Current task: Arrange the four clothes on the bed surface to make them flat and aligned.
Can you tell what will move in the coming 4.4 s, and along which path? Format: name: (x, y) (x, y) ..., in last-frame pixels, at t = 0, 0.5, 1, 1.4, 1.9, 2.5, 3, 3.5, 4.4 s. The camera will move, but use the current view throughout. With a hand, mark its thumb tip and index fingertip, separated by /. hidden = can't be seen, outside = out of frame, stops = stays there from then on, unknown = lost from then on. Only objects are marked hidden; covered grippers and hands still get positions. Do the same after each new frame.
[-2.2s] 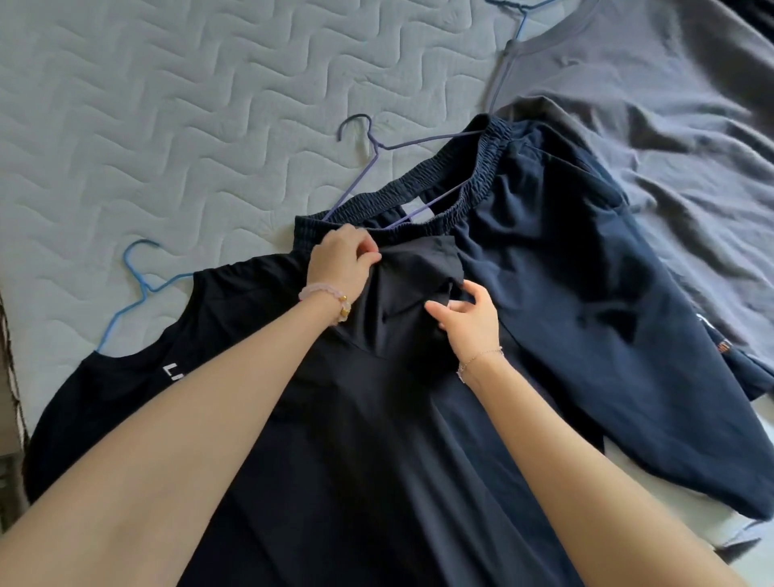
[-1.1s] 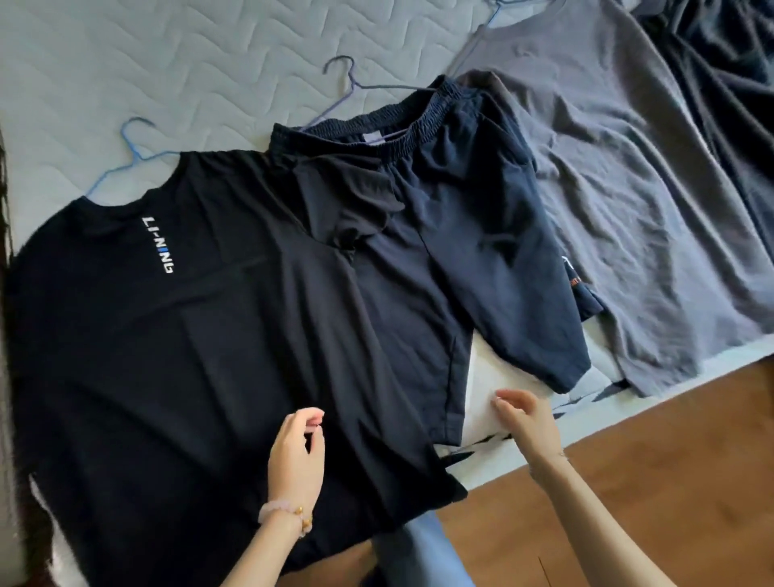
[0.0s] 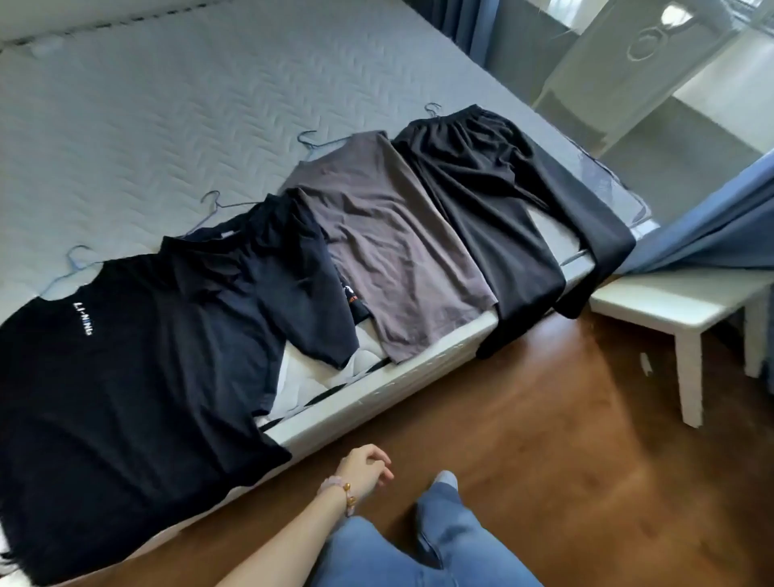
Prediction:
navy printed shorts on purple hanger: (260, 290) (260, 290) (260, 290) (272, 294) (279, 287) (281, 288) (273, 297) stops
left hand: (376, 467)/(389, 469) (358, 450)/(372, 445) (322, 352)/(321, 348) (308, 343)/(310, 352) (288, 340)/(294, 345) (338, 360)/(342, 363) (383, 355)/(378, 353) (380, 338)/(382, 345) (484, 274)/(467, 276)

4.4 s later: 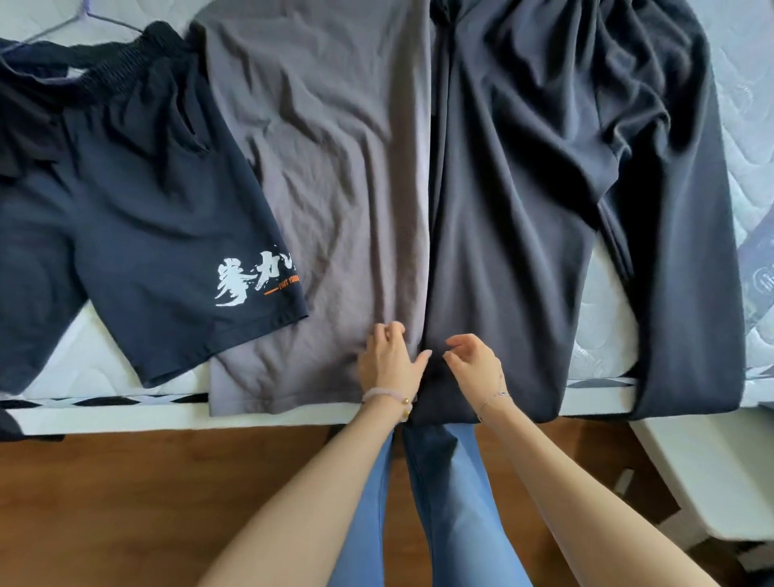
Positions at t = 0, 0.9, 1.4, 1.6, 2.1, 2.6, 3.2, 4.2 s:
gray T-shirt on blue hanger: (339, 194) (340, 188) (348, 192) (347, 190) (354, 192) (348, 188) (349, 196) (370, 204)
black long trousers on hanger: (580, 200) (580, 200) (601, 192) (592, 197) (599, 189) (599, 189) (599, 189) (600, 204)
left hand: (425, 346)/(400, 332) (328, 328)/(330, 329) (329, 330)/(331, 331) (261, 353)/(248, 344) (214, 366)/(210, 382) (186, 374)/(188, 389) (194, 396)/(188, 397) (575, 444)/(565, 431)
right hand: (451, 352)/(445, 342) (425, 330)/(443, 300) (460, 322)/(476, 310) (442, 323)/(455, 326) (501, 325)/(512, 331) (521, 342)/(538, 343) (517, 362)/(529, 364) (562, 380)/(554, 369)

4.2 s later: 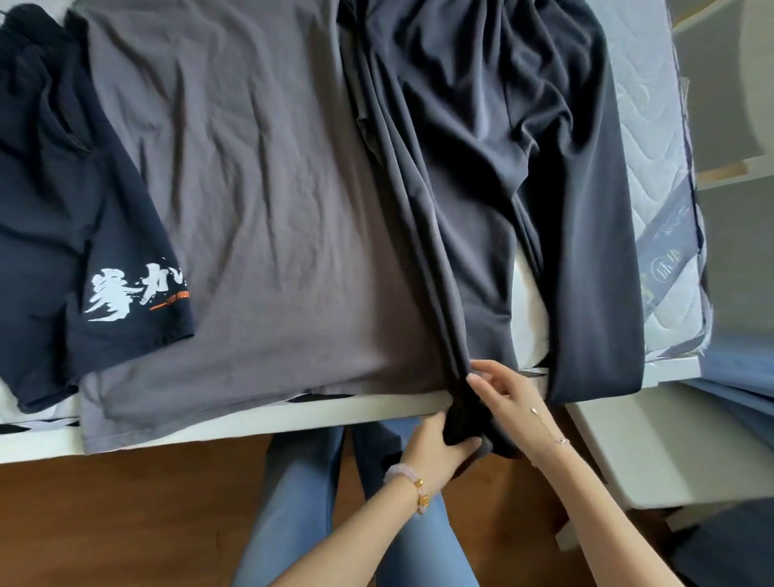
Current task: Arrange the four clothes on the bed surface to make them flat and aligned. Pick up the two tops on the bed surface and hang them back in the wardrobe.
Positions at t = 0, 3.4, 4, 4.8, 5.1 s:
black long trousers on hanger: (508, 200) hidden hidden (460, 204) (460, 204)

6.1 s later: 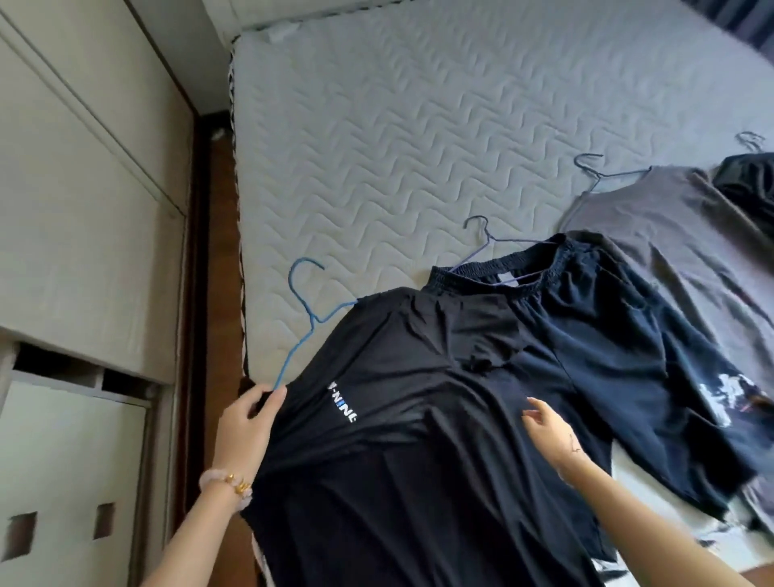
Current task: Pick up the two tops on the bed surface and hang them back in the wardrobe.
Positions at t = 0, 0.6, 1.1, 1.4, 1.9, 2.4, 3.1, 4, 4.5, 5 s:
black Li-Ning T-shirt on blue hanger: (417, 466) outside outside outside outside outside outside outside (678, 343) (681, 342)
gray T-shirt on blue hanger: (701, 266) (701, 266) (701, 266) (701, 266) (701, 266) (701, 266) (701, 266) (701, 266) (701, 266) (634, 229)
left hand: (283, 389)/(288, 393) outside outside unknown
right hand: (526, 421)/(525, 403) outside outside outside outside unknown

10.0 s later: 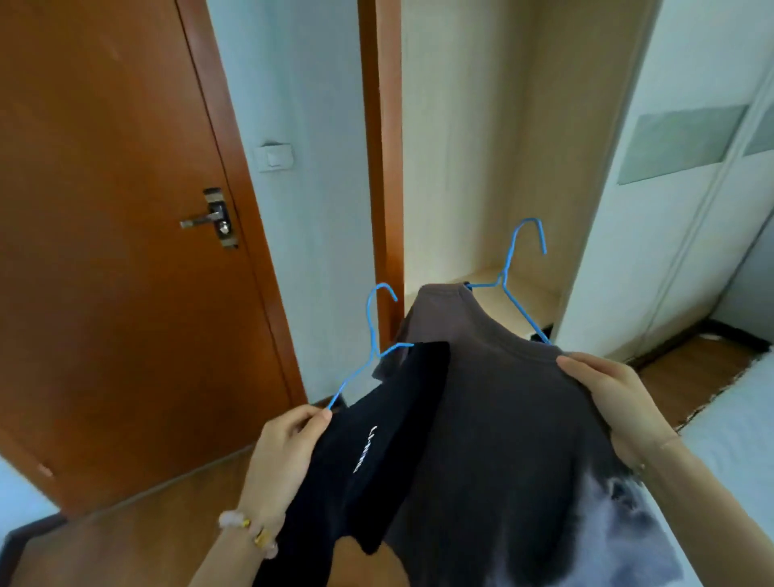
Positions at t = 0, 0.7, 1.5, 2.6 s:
black Li-Ning T-shirt on blue hanger: (351, 478) (441, 262) (466, 134) (378, 73)
gray T-shirt on blue hanger: (508, 460) (530, 287) (497, 143) (410, 79)
left hand: (337, 404)/(344, 422) (444, 208)/(453, 203) (470, 119)/(462, 121) outside
right hand: (555, 355)/(542, 354) (554, 219)/(541, 211) (507, 131)/(499, 132) outside/(392, 3)

